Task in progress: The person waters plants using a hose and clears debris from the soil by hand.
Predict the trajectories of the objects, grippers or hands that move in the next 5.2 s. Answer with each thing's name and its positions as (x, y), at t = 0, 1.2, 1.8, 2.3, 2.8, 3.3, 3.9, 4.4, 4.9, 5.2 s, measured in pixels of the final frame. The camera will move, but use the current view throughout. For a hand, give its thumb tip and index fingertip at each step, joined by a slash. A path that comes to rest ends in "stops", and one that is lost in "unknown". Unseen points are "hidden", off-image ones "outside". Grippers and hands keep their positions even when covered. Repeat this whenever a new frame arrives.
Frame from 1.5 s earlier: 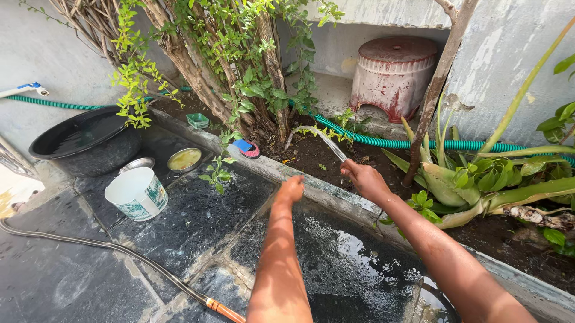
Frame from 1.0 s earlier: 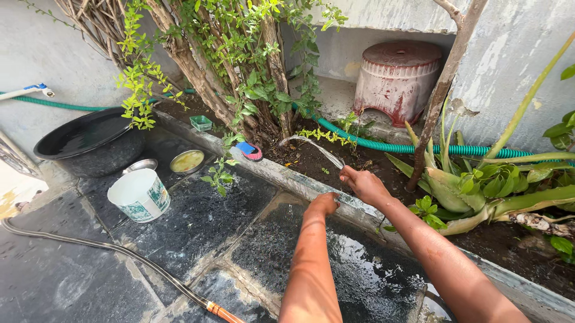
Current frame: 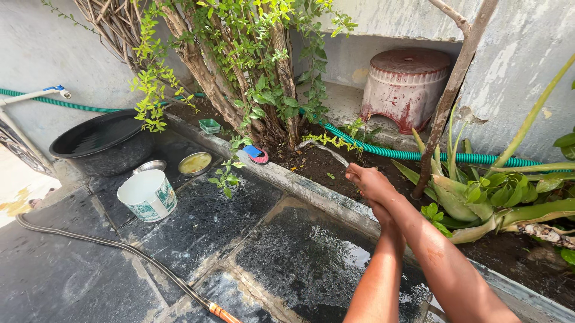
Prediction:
orange garden hose: (349, 166) (368, 184) (375, 192) (353, 182) (349, 170) (370, 171) (400, 181) (394, 195) (399, 198) (399, 196)
left hand: (370, 189)/(398, 183) (401, 199)/(430, 193) (402, 199)/(430, 194) (399, 197)/(426, 191) (403, 197)/(428, 191) (409, 198)/(433, 192) (423, 201)/(447, 194) (430, 203)/(453, 197) (433, 204)/(455, 198) (436, 206)/(456, 199)
right hand: (346, 175)/(349, 173) (371, 194)/(373, 192) (379, 202)/(378, 200) (354, 191)/(356, 190) (351, 182)/(352, 180) (369, 182)/(370, 178) (398, 191)/(399, 187) (393, 204)/(394, 201) (400, 209)/(402, 206) (401, 207)/(402, 204)

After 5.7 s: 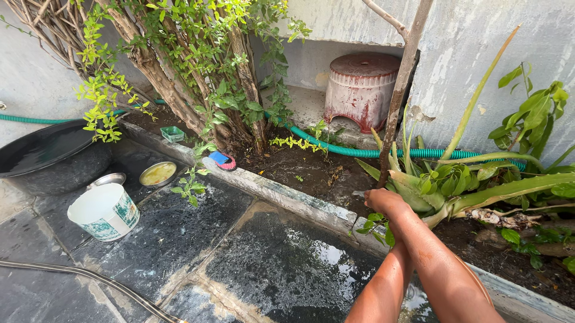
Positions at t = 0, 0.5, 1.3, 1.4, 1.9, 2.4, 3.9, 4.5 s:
orange garden hose: (367, 195) (357, 168) (349, 224) (345, 225) (326, 156) (331, 157) (331, 161) (334, 165)
left hand: (396, 202)/(413, 194) (378, 197)/(392, 189) (338, 189)/(337, 182) (335, 191)/(341, 186) (327, 195)/(334, 191) (334, 158)/(328, 151) (334, 158)/(324, 152) (328, 150)/(322, 147)
right hand: (367, 204)/(367, 201) (354, 175)/(358, 173) (327, 156)/(330, 156) (323, 159)/(325, 158) (321, 160)/(323, 159) (326, 164)/(326, 161) (329, 175)/(330, 168) (330, 171)/(331, 170)

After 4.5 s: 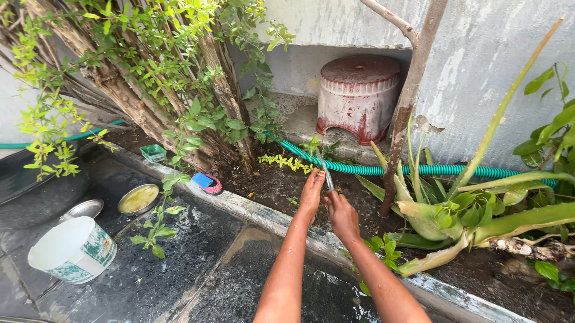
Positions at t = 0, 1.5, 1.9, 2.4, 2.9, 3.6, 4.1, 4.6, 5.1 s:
orange garden hose: (331, 191) (319, 175) (313, 180) (316, 177) (346, 236) (312, 250) (308, 251) (309, 248) (313, 247)
left hand: (323, 174)/(315, 168) (332, 180)/(316, 170) (324, 188)/(312, 178) (303, 188)/(306, 182) (322, 182)/(322, 178) (306, 164)/(305, 161) (300, 172)/(296, 169) (299, 171)/(296, 167) (301, 168)/(297, 164)
right hand: (327, 199)/(327, 197) (312, 182)/(314, 177) (305, 189)/(309, 185) (314, 181)/(310, 181) (319, 176)/(317, 171) (288, 211)/(302, 185) (300, 204)/(307, 171) stops

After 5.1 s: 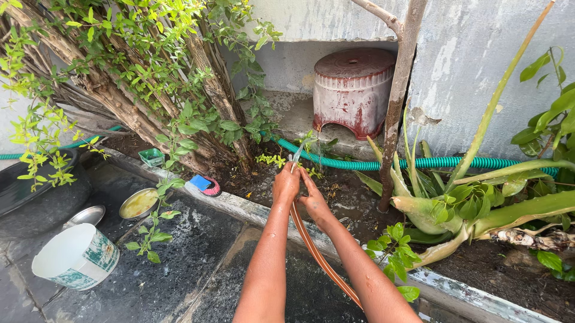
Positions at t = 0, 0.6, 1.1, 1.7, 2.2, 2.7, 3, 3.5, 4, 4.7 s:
orange garden hose: (311, 247) (314, 245) (307, 247) (304, 240) (295, 216) (267, 196) (260, 195) (240, 200) (245, 219) (253, 220)
left hand: (297, 167)/(293, 163) (298, 164)/(294, 160) (291, 171)/(286, 168) (274, 165)/(270, 163) (260, 158)/(260, 158) (239, 151)/(242, 151) (233, 150)/(234, 148) (208, 155)/(212, 152) (209, 176)/(213, 173) (215, 184)/(216, 180)
right hand: (294, 200)/(301, 167) (296, 205)/(302, 165) (292, 209)/(296, 172) (290, 211)/(294, 178) (282, 203)/(284, 192) (261, 204)/(263, 198) (254, 204)/(256, 198) (236, 210)/(239, 202) (239, 232)/(245, 219) (245, 232)/(249, 223)

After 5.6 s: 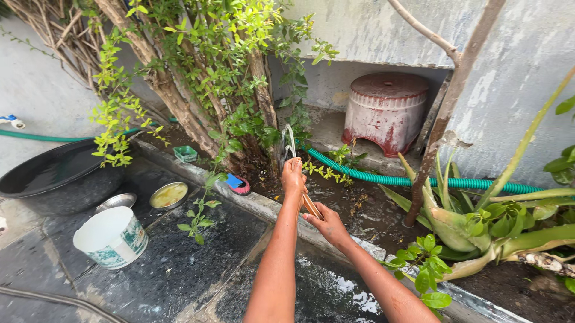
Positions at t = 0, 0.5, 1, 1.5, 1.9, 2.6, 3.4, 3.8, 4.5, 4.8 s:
orange garden hose: (311, 205) (319, 205) (324, 196) (326, 196) (320, 200) (319, 210) (317, 211) (310, 213) (291, 215) (287, 215)
left hand: (298, 161)/(300, 160) (305, 163)/(307, 163) (309, 151)/(311, 148) (309, 150)/(311, 146) (309, 156)/(311, 155) (319, 170)/(319, 171) (316, 170)/(314, 170) (307, 173)/(306, 173) (280, 171)/(279, 173) (274, 170)/(272, 172)
right hand: (303, 215)/(308, 207) (312, 215)/(317, 207) (319, 206)/(324, 197) (321, 206)/(325, 196) (313, 210)/(319, 203) (313, 218)/(322, 217) (311, 221)/(318, 220) (305, 223)/(311, 215) (285, 227)/(290, 213) (282, 229)/(287, 211)

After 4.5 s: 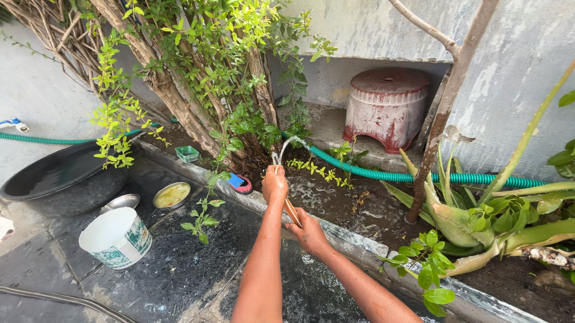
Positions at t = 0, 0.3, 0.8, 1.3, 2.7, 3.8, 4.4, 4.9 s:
orange garden hose: (292, 213) (288, 212) (296, 204) (312, 191) (318, 175) (327, 188) stops
left hand: (281, 169)/(280, 171) (274, 168)/(273, 170) (279, 159)/(281, 162) (294, 143)/(298, 145) (300, 132)/(305, 133) (313, 144)/(316, 146) (313, 141)/(316, 146) (311, 139)/(315, 142)
right hand: (287, 224)/(291, 210) (283, 226)/(288, 209) (293, 219)/(297, 206) (310, 205)/(315, 189) (321, 188)/(324, 172) (332, 200)/(335, 186) stops

